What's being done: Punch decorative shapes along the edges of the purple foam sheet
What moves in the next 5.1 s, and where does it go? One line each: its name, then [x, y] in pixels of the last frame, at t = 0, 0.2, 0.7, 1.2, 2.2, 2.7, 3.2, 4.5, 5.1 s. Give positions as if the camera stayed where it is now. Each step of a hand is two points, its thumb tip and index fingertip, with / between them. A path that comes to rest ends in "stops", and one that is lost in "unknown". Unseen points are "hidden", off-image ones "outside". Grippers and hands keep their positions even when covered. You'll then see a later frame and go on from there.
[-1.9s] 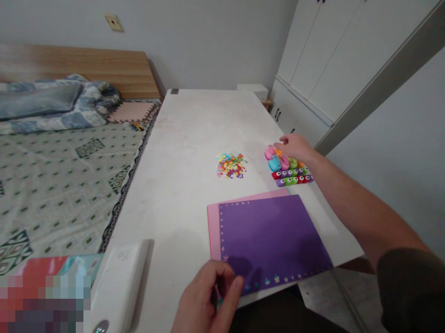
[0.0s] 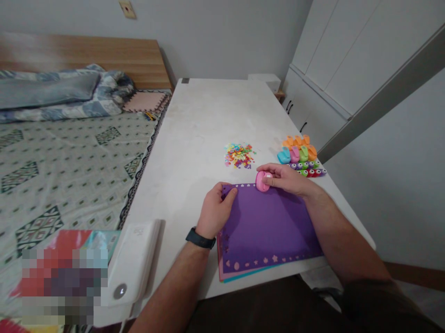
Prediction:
pink craft punch: [263, 181] [263, 184] [263, 186] [262, 186] [263, 186] [262, 187] [264, 187] [263, 166] [196, 157]
right hand: [262, 181]/[257, 171] [262, 185]/[256, 175] [262, 186]/[256, 178] [261, 186]/[256, 179] [262, 187]/[256, 179] [260, 188]/[256, 180] [260, 186]/[257, 181] [266, 156]/[263, 157] [187, 149]/[199, 151]

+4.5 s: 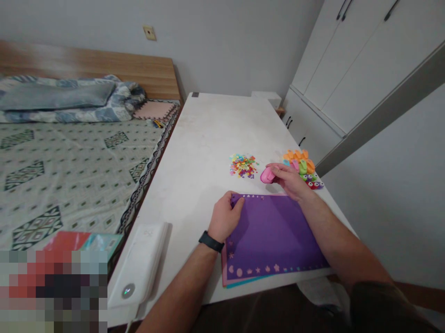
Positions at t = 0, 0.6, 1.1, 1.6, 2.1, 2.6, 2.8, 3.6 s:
purple foam sheet: [273, 234] [268, 237] [262, 240] [258, 243] [257, 243] [271, 240] [276, 242] [279, 243]
pink craft punch: [267, 176] [207, 165] [193, 162] [184, 159] stops
left hand: [244, 198]/[242, 200] [243, 199]/[243, 200] [243, 199]/[243, 200] [242, 200]/[246, 195] [241, 199]/[244, 197] [242, 203]/[243, 206] [244, 208]/[244, 210] [246, 209]/[245, 211]
right hand: [270, 167]/[267, 168] [199, 157]/[209, 159] [189, 154]/[194, 156] [179, 152]/[184, 155] [182, 149]/[187, 152] [230, 145]/[232, 146] [249, 164]/[250, 164] [259, 177]/[258, 182]

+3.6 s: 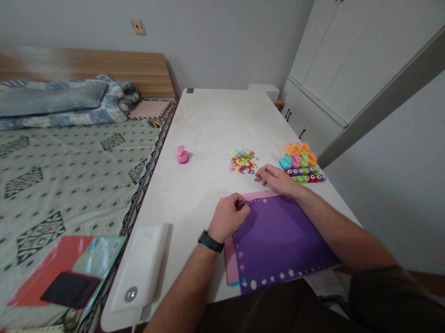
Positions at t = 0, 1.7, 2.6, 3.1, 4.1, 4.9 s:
purple foam sheet: [283, 240] [284, 235] [276, 231] stops
orange craft punch: [289, 150] hidden [273, 178] [274, 184] [274, 190] [274, 191]
left hand: [247, 206]/[246, 208] [247, 201]/[246, 202] [248, 198]/[246, 198] stops

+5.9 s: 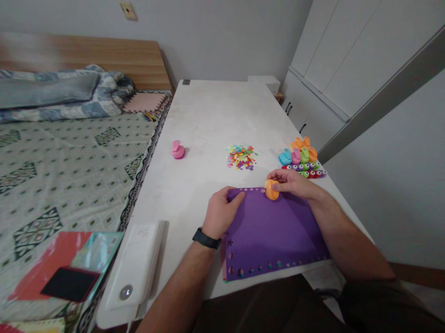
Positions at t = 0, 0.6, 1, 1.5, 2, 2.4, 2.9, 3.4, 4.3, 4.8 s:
purple foam sheet: [273, 230] [273, 229] [273, 229] [274, 230] [265, 236] [259, 237] [268, 230] [274, 238] stops
orange craft punch: [272, 190] [271, 185] [271, 171] [236, 149] [192, 150] [187, 152] stops
right hand: [271, 188]/[268, 182] [272, 185]/[268, 177] [274, 167]/[271, 164] [230, 141]/[233, 146] [184, 142]/[192, 145] [182, 144]/[188, 147] [204, 134]/[208, 137] [266, 174]/[266, 175] [254, 161]/[254, 166] [294, 131]/[296, 132]

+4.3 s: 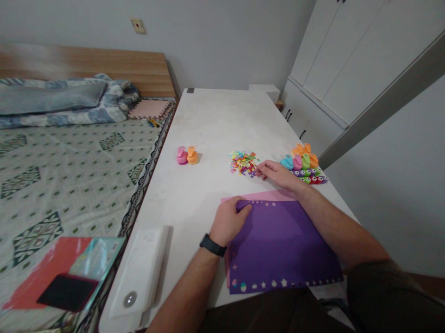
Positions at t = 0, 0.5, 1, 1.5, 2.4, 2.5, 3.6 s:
purple foam sheet: [281, 244] [281, 243] [280, 242] [277, 236] [274, 233] stops
orange craft punch: [298, 150] [298, 150] [296, 150] [291, 159] [279, 184] [280, 182] [279, 190]
left hand: [249, 205]/[250, 206] [249, 204]/[249, 205] [249, 203]/[249, 204] [246, 200]/[246, 201] [243, 197]/[242, 198] stops
right hand: [258, 167]/[258, 171] [295, 138]/[297, 138] [295, 148]/[299, 148] unknown

